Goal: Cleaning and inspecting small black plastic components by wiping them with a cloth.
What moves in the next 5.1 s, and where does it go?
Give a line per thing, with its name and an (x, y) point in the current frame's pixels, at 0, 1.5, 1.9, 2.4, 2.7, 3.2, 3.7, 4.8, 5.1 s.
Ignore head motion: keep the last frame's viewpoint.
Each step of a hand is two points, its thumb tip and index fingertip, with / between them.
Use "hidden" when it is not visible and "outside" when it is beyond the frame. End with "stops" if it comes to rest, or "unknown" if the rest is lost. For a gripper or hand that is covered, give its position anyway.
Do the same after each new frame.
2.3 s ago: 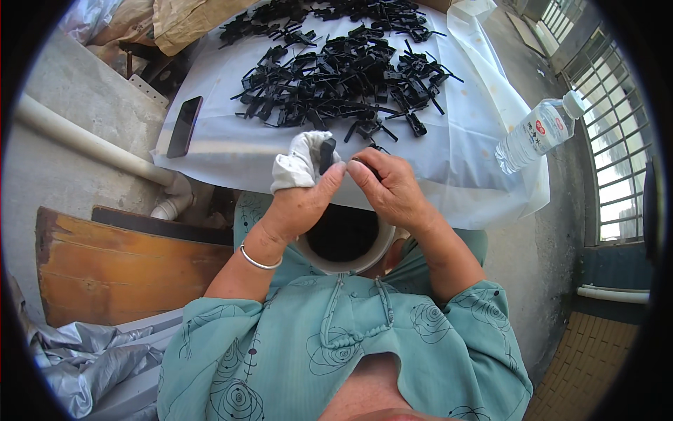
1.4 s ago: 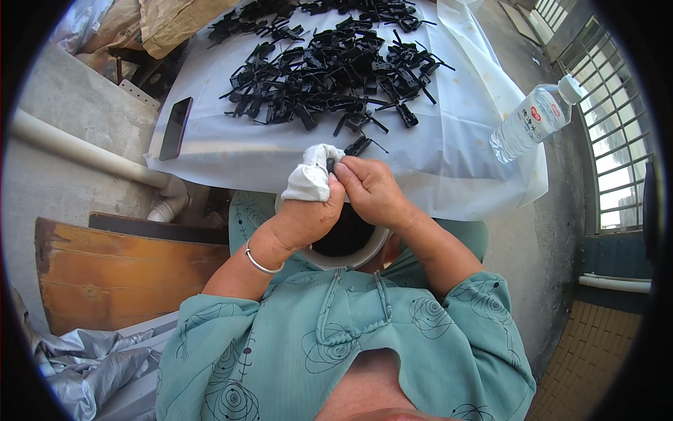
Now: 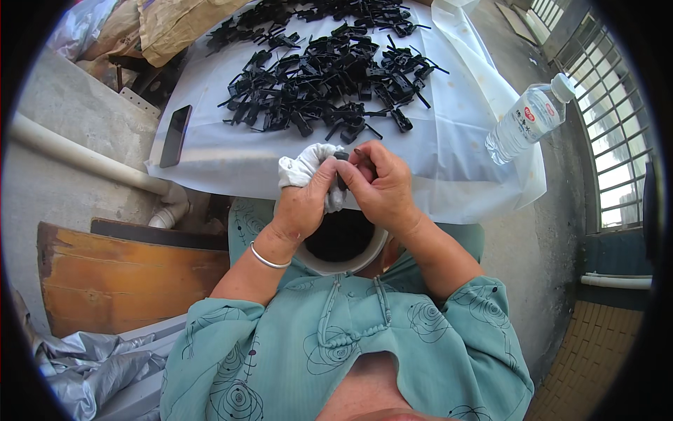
small dark-handled blade tool: (365, 161) (350, 167) (358, 169) (370, 150) (376, 140) (386, 124) (372, 139) (362, 161) (360, 167)
black plastic component: (342, 168) (313, 157) (330, 170) (329, 172) (325, 170) hidden hidden hidden hidden
black plastic component: (352, 131) (352, 131) (352, 131) (352, 131) (352, 131) (345, 131) (350, 146) (324, 157) (299, 154)
left hand: (331, 159)/(339, 156) (323, 167)/(320, 146) (335, 179)/(346, 162) (332, 178)/(340, 161) (327, 183)/(333, 161) (323, 140)/(328, 125) (348, 148)/(354, 135) (330, 162)/(326, 136) (305, 154)/(311, 132)
right hand: (343, 165)/(353, 161) (341, 172)/(344, 175) (339, 176)/(344, 174) (338, 178)/(343, 187) (328, 175)/(329, 188) (374, 127)/(379, 120) (359, 144)/(363, 135) (341, 160)/(341, 166) (344, 171)/(346, 163)

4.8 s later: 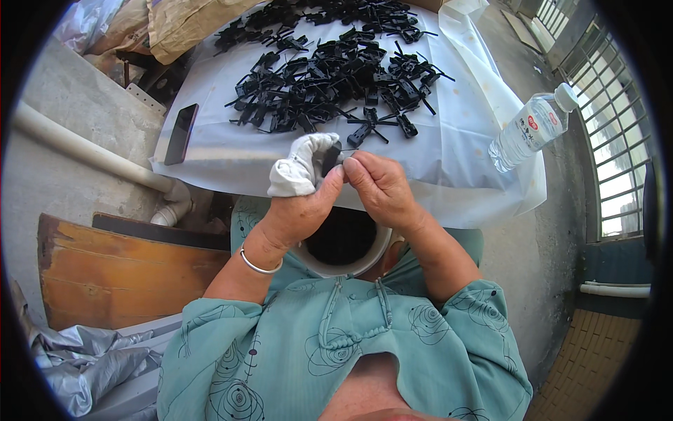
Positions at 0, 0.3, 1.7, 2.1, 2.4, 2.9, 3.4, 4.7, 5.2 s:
black plastic component: (330, 160) (306, 156) (337, 182) hidden hidden hidden hidden hidden hidden
black plastic component: hidden (328, 165) hidden (355, 197) (357, 218) (348, 182) (338, 170) (334, 173) hidden
black plastic component: (360, 135) (360, 135) (360, 135) (360, 135) (360, 135) (360, 135) (360, 135) (360, 135) (343, 152)
left hand: (335, 165)/(332, 140) (311, 157)/(317, 135) (320, 193)/(340, 182) (342, 211)/(347, 188) (347, 232)/(358, 205) (347, 176)/(349, 162) (341, 179)/(340, 159) (338, 182)/(342, 166) (340, 174)/(332, 152)
right hand: (346, 163)/(346, 170) (349, 174)/(351, 167) (363, 172)/(364, 166) (352, 181)/(353, 196) (348, 193)/(348, 206) (352, 161)/(362, 160) (344, 168)/(348, 180) (341, 176)/(348, 186) (367, 160)/(374, 164)

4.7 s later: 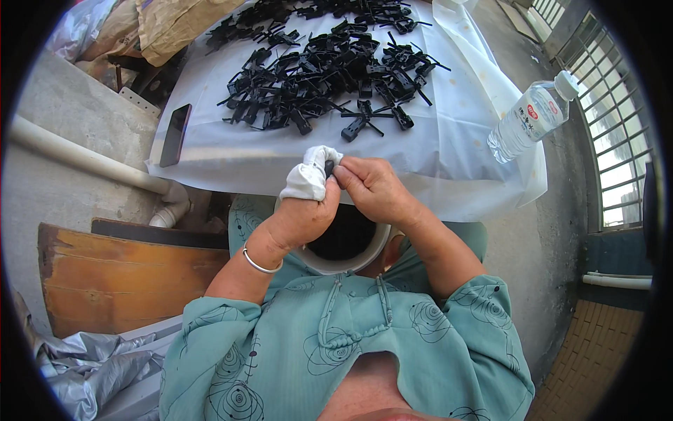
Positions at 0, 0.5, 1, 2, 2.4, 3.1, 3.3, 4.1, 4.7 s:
small dark-handled blade tool: hidden (369, 150) (355, 172) (359, 162) (360, 163) (362, 165) (359, 163) hidden hidden
black plastic component: (353, 128) (338, 146) (322, 147) (340, 167) (327, 168) (318, 159) (332, 166) (309, 185) hidden
black plastic component: (364, 108) (364, 108) (364, 108) (364, 108) (364, 108) (364, 108) (364, 108) (366, 120) (342, 147)
left hand: (334, 178)/(337, 160) (336, 169)/(327, 147) (329, 154)/(314, 133) (332, 178)/(337, 155) (332, 173)/(332, 150) (321, 161)/(326, 138) (334, 176)/(343, 155) (318, 182)/(317, 158) (341, 148)/(337, 141)
right hand: (336, 171)/(344, 180) (364, 154)/(371, 157) (339, 175)/(349, 173) (338, 164)/(349, 169) (335, 165)/(341, 177) (347, 168)/(350, 165) (342, 167)/(347, 166) (373, 135)/(375, 138) (353, 166)/(348, 158)

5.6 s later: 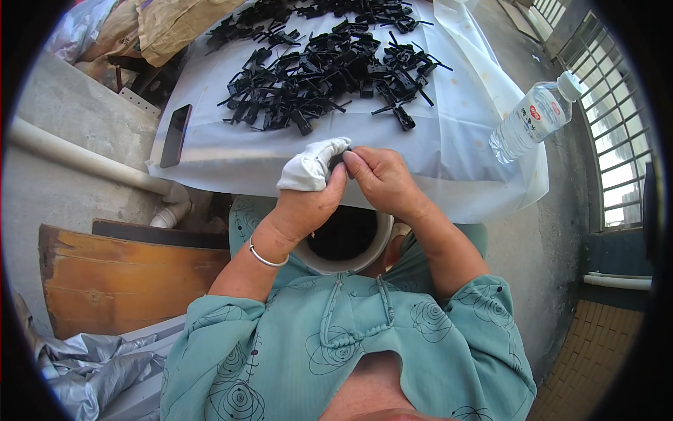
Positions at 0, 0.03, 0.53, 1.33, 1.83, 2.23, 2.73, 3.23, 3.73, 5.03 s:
small dark-handled blade tool: hidden hidden (360, 169) hidden hidden hidden hidden hidden (357, 164) (377, 136)
black plastic component: (336, 162) (337, 162) (314, 148) (331, 165) hidden hidden hidden hidden hidden hidden
black plastic component: (404, 118) (404, 118) (404, 118) (404, 118) (367, 151) (343, 151) (339, 155) (328, 161) (331, 166) hidden
left hand: (340, 166)/(340, 148) (339, 164)/(341, 144) (323, 153)/(326, 135) (335, 176)/(338, 157) (338, 160)/(350, 137) (341, 156)/(344, 142) (340, 165)/(338, 146) (328, 167)/(327, 146) (334, 170)/(341, 151) (336, 131)/(338, 109)
right hand: (344, 159)/(349, 169) (343, 158)/(348, 169) (348, 172)/(349, 166) (337, 170)/(345, 179) (379, 160)/(379, 141) (342, 189)/(342, 168) (347, 158)/(352, 171) (337, 161)/(335, 171) (340, 169)/(346, 169) (360, 137)/(368, 135)

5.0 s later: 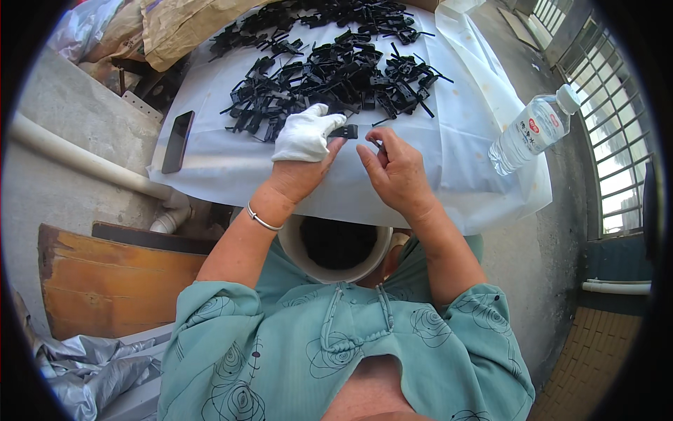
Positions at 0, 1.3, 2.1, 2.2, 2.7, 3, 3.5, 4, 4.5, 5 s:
small dark-handled blade tool: (379, 147) (345, 169) (354, 168) (355, 168) (362, 168) (361, 170) (358, 173) (355, 177) hidden hidden
black plastic component: (343, 132) (376, 147) (376, 147) (376, 147) (376, 147) (376, 147) (376, 147) (376, 147) (376, 147) (347, 163)
black plastic component: hidden (310, 172) (329, 185) (328, 191) (344, 184) (329, 167) (327, 171) (322, 177) (325, 178) hidden
left hand: (337, 141)/(340, 120) (284, 154)/(284, 140) (314, 173)/(333, 171) (320, 173)/(326, 174) (336, 180)/(344, 168) (333, 181)/(330, 157) (334, 182)/(328, 159) (320, 182)/(330, 159) (329, 187)/(332, 168) (318, 160)/(333, 166)
right hand: (361, 148)/(369, 146) (332, 173)/(335, 163) (352, 184)/(328, 171) (355, 181)/(331, 169) (338, 171)/(348, 167) (346, 169)/(350, 178) (333, 172)/(339, 186) (336, 182)/(341, 176) (331, 182)/(338, 189) (364, 166)/(356, 147)

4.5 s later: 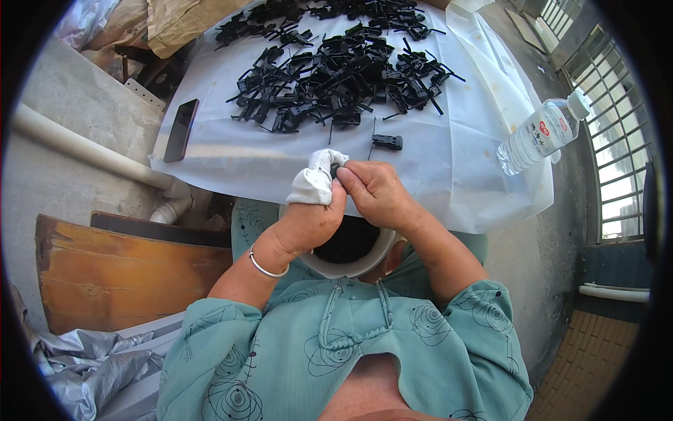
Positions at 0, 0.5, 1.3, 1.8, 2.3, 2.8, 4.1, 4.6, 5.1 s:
small dark-handled blade tool: hidden hidden hidden (359, 173) hidden hidden hidden (343, 155) (348, 147)
black plastic component: (387, 141) (359, 156) (346, 165) (321, 152) (331, 162) hidden hidden hidden hidden
black plastic component: (346, 118) (346, 118) (346, 118) (346, 118) (346, 118) (346, 118) (326, 141) (307, 135) (315, 149)
left hand: (339, 180)/(342, 160) (329, 152)/(343, 158) (347, 176)/(345, 156) (327, 158)/(327, 141) (338, 172)/(345, 155) (330, 192)/(332, 169) (327, 153)/(326, 134) (311, 141)/(312, 126) (321, 160)/(328, 142)
right hand: (341, 175)/(347, 182) (375, 159)/(367, 140) (351, 163)/(358, 173) (351, 175)/(350, 167) (351, 163)/(356, 166) (351, 134)/(357, 130) (334, 145)/(341, 155) (334, 158)/(338, 157) (333, 149)/(342, 154)

